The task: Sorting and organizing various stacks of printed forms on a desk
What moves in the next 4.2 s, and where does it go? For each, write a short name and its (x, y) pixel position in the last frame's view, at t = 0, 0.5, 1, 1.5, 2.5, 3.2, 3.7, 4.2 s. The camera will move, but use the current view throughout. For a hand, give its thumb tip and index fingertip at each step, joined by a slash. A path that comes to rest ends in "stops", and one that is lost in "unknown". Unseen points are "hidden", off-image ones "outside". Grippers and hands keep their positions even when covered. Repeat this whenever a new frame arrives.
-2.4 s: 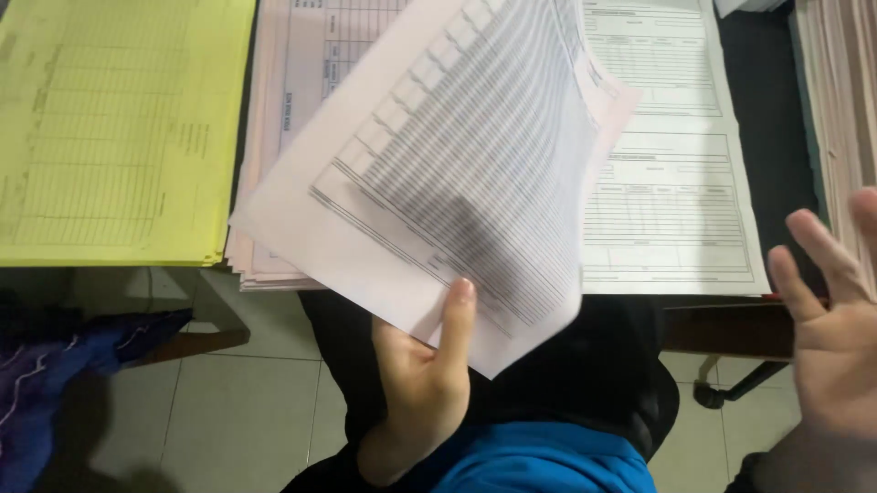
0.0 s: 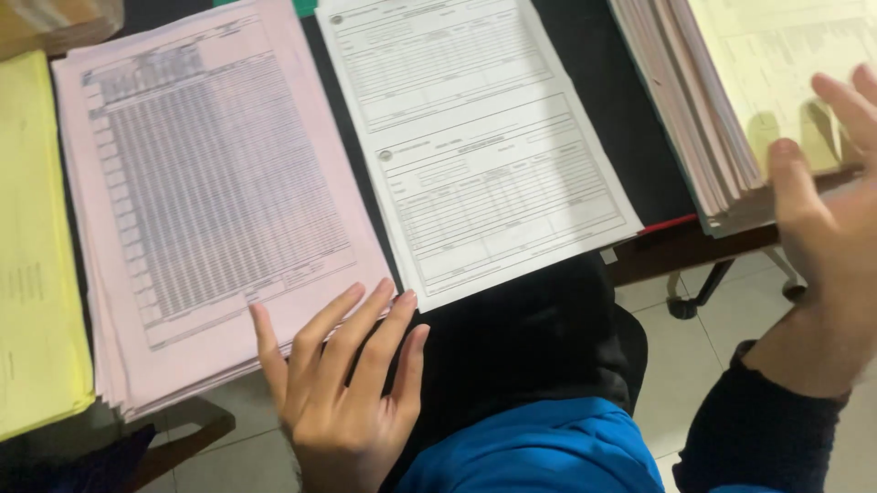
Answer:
yellow printed form: (795, 62) (839, 68) (843, 76) (829, 69) (830, 82) (835, 96) (839, 104) (829, 111)
left hand: (420, 314)/(410, 302) (496, 313)/(493, 303) (491, 321)/(490, 313) (474, 334)/(474, 326) (420, 358)/(418, 352) (412, 350)/(415, 348) (434, 347)/(436, 339) (442, 340)/(445, 331)
right hand: (778, 147)/(813, 77) (784, 149)/(798, 92) (784, 153)/(781, 114) (769, 166)/(782, 113) (819, 132)/(845, 96) unknown

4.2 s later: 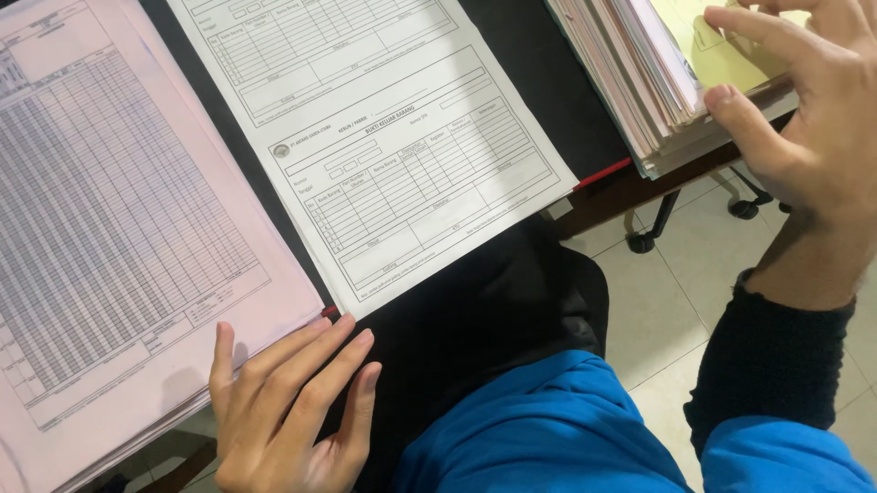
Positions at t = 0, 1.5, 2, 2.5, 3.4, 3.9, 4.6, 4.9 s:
yellow printed form: (747, 21) (730, 23) (773, 11) (735, 28) (422, 126) (426, 155) (425, 237) (288, 226)
left hand: (370, 351)/(372, 341) (378, 346)/(380, 340) (373, 345)/(374, 337) (443, 375)/(425, 342) (366, 307)/(367, 306) (255, 419)/(225, 361) outside unknown
right hand: (711, 91)/(718, 12) (719, 70)/(725, 9) (775, 55)/(774, 38) (708, 114)/(714, 110) (594, 219)/(584, 221) (498, 319)/(506, 278) (292, 409)/(91, 307) outside

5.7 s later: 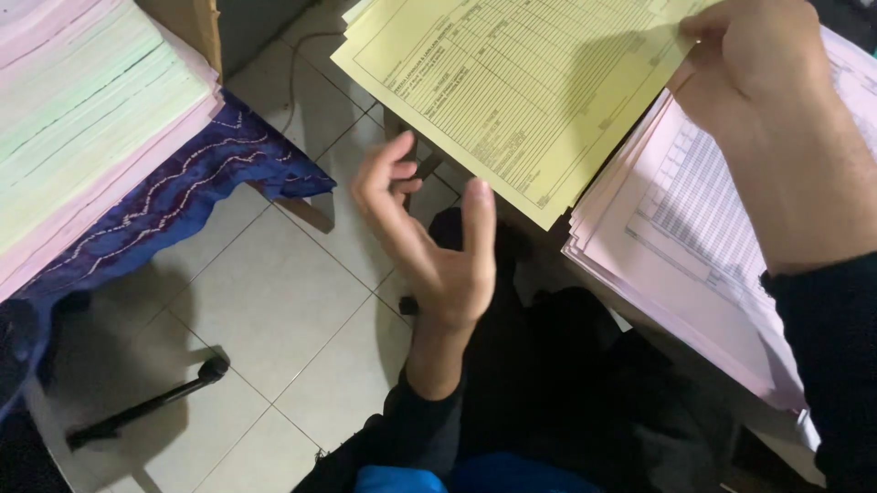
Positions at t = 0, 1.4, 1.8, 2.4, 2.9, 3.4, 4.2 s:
yellow printed form: (534, 62) (458, 18) (458, 18) hidden hidden hidden hidden
left hand: (476, 187)/(408, 141) (794, 316)/(761, 225) outside outside (775, 490)/(771, 455) outside/(800, 477) outside

